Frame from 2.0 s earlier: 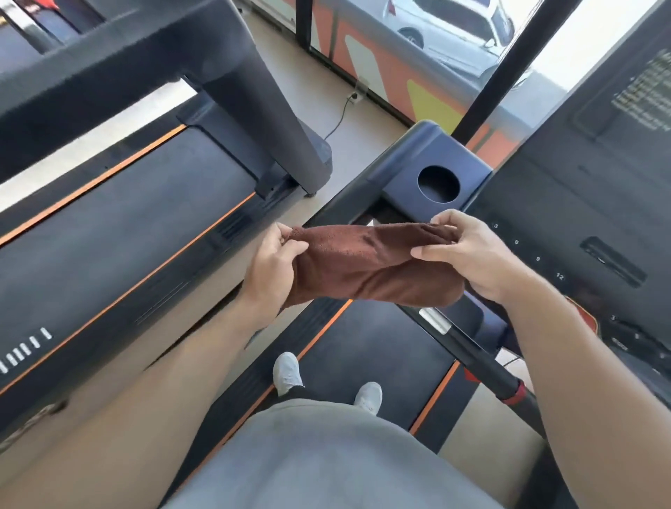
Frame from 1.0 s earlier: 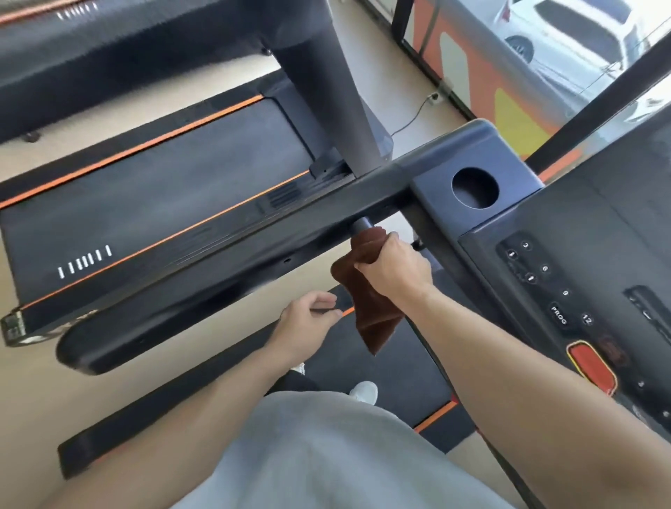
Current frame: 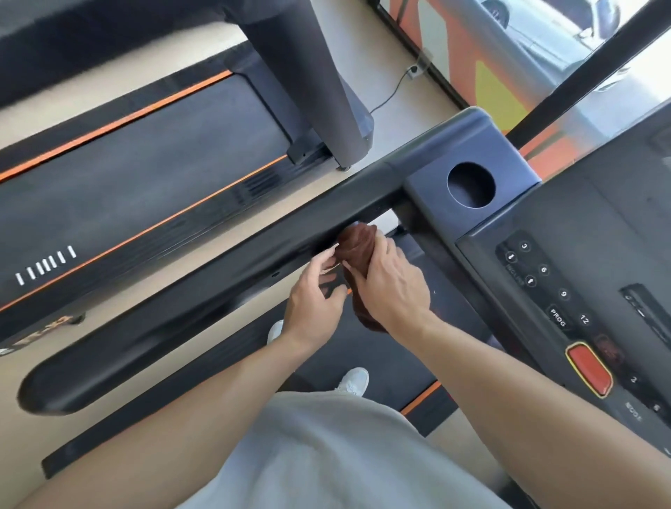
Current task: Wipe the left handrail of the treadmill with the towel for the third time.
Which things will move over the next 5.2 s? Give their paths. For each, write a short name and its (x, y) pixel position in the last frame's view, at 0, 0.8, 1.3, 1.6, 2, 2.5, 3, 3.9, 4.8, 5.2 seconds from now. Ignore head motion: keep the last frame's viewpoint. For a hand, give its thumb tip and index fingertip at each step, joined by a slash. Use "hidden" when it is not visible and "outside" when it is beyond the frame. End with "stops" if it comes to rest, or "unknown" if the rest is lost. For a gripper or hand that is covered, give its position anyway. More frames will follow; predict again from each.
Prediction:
brown towel: (360, 262) (370, 271) (397, 302) (437, 354) (425, 346) (359, 279) (377, 296) (429, 368) (383, 289) (352, 288)
left hand: (340, 289)/(336, 250) (349, 276)/(376, 227) (383, 317)/(397, 260) (422, 378)/(444, 326) (387, 378)/(394, 328) (331, 304)/(338, 267) (310, 323)/(319, 296) (404, 386)/(416, 375) (358, 313)/(370, 293) (326, 308)/(338, 293)
right hand: (350, 259)/(376, 234) (350, 279)/(379, 239) (396, 331)/(418, 281) (443, 381)/(455, 324) (408, 371)/(448, 347) (353, 253)/(379, 254) (339, 251)/(351, 251) (412, 355)/(420, 350) (388, 298)/(403, 290) (337, 238)/(366, 236)

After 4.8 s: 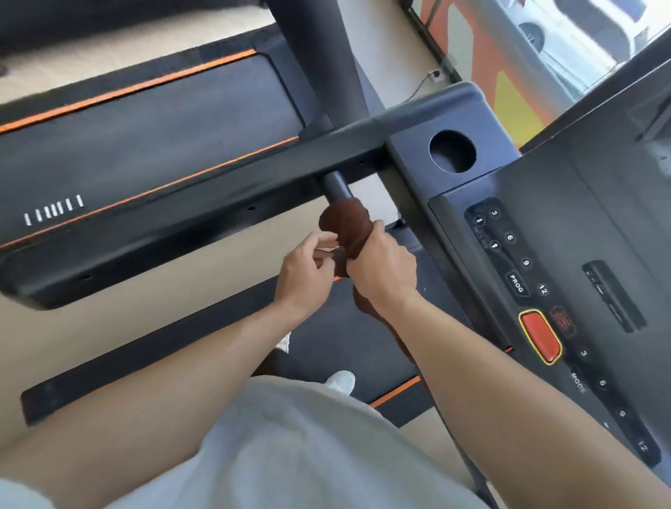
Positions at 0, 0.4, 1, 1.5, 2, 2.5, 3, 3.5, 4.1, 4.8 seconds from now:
brown towel: (352, 239) (324, 236) (320, 209) (362, 277) (384, 307) (404, 361) (335, 346) (366, 425) outside outside
left hand: (325, 257)/(338, 239) (296, 251)/(310, 239) (291, 267)/(302, 259) (323, 310)/(331, 311) (364, 337)/(368, 320) (406, 296)/(400, 308) (337, 326)/(330, 314) (348, 386)/(327, 368) outside outside/(440, 504)
right hand: (357, 250)/(371, 243) (314, 183)/(344, 188) (338, 206)/(351, 168) (352, 264)/(367, 247) (381, 328)/(397, 304) (405, 347)/(420, 312) (364, 321)/(369, 320) (401, 440)/(420, 462) outside outside

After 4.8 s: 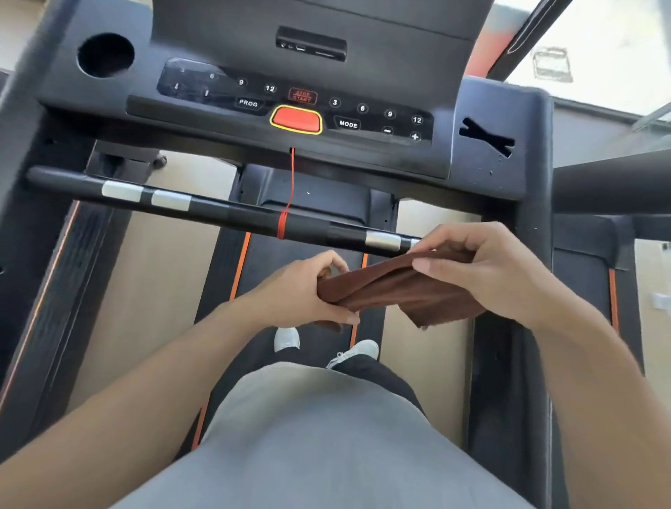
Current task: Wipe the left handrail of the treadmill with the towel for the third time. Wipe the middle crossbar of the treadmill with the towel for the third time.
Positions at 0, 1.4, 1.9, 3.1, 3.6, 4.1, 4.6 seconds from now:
brown towel: (409, 285) (385, 256) (413, 266) (355, 248) (358, 242) (486, 252) (420, 248)
left hand: (358, 322)/(341, 289) (282, 203)/(286, 191) (283, 206)/(290, 205) (276, 200)/(287, 194) (302, 227)/(307, 193) (455, 262)/(455, 242) (360, 247)/(370, 227)
right hand: (416, 262)/(412, 260) (300, 244)/(311, 223) (379, 258)/(391, 240) (344, 257)/(360, 227) (321, 248)/(330, 223) (473, 273)/(481, 255) (388, 255)/(392, 236)

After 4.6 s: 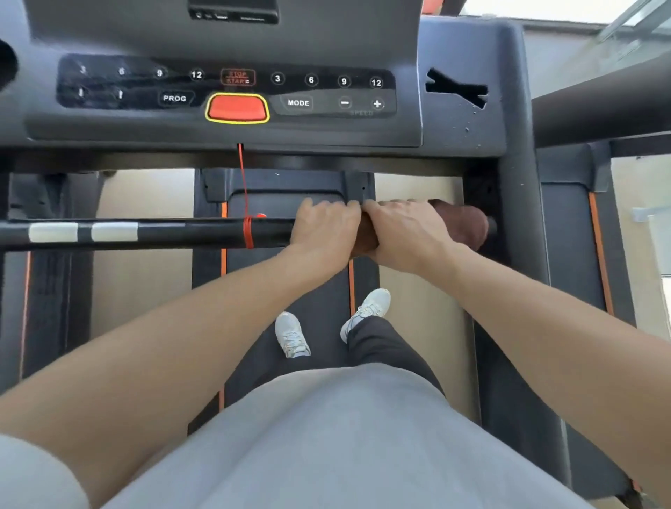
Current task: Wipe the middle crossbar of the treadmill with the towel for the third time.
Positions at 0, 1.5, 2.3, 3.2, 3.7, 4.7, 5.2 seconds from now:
brown towel: (404, 226) (436, 230) (428, 305) (499, 452) outside (528, 301) (479, 197)
left hand: (340, 237)/(346, 213) (355, 298)/(303, 210) (448, 289)/(450, 292) (532, 396)/(546, 421) (661, 442)/(654, 417) (537, 348)/(533, 305) (488, 114)/(486, 81)
right hand: (371, 239)/(371, 217) (463, 246)/(453, 212) (419, 355)/(422, 298) (518, 456)/(501, 414) outside (515, 303)/(556, 267) (475, 189)/(488, 149)

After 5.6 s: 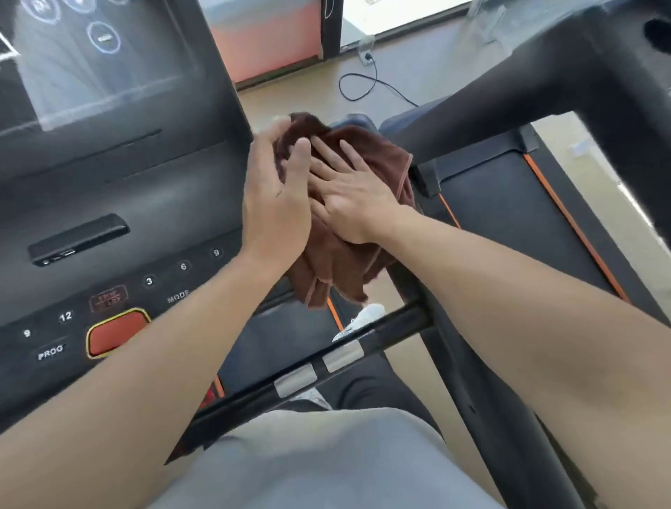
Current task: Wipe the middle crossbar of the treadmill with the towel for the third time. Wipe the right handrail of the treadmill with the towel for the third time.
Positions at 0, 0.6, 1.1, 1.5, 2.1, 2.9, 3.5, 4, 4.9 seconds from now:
brown towel: (341, 215) (346, 173) (358, 177) (369, 198) (392, 239) (398, 247) (352, 187) (388, 208) (449, 319)
left hand: (302, 144)/(294, 125) (287, 86)/(298, 85) (343, 123)/(325, 106) (379, 167)/(366, 127) (391, 278)/(404, 212) (391, 239)/(407, 189) (343, 168)/(319, 117) (400, 199)/(377, 148) (448, 309)/(412, 262)
right hand: (302, 197)/(288, 160) (314, 111)/(344, 124) (352, 118)/(351, 107) (381, 165)/(384, 145) (401, 279)/(424, 217) (399, 257)/(430, 206) (351, 159)/(374, 112) (404, 195)/(394, 195) (456, 320)/(455, 277)

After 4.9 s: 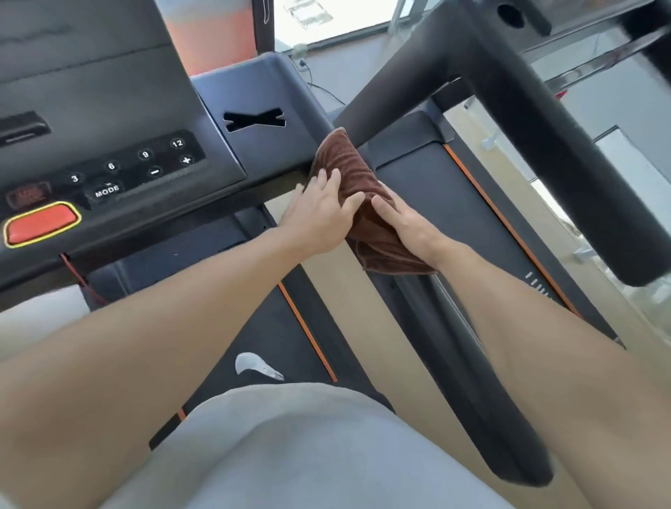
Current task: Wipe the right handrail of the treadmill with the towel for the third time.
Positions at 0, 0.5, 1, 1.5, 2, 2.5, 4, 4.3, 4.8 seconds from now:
brown towel: (365, 208) (438, 314) (454, 351) (395, 281) (386, 258) (410, 297) outside (613, 488) (669, 409)
left hand: (360, 191)/(331, 165) (434, 301)/(396, 270) (436, 326)/(398, 312) (357, 245)/(354, 249) (345, 228)/(343, 225) (376, 282)/(368, 268) (599, 508)/(578, 494) (613, 506)/(600, 473) (619, 418)/(590, 415)
right hand: (366, 196)/(369, 179) (445, 373)/(442, 279) (466, 336)/(457, 298) (381, 243)/(378, 202) (358, 228)/(329, 204) (391, 273)/(380, 228) (618, 495)/(604, 463) outside/(642, 501) outside

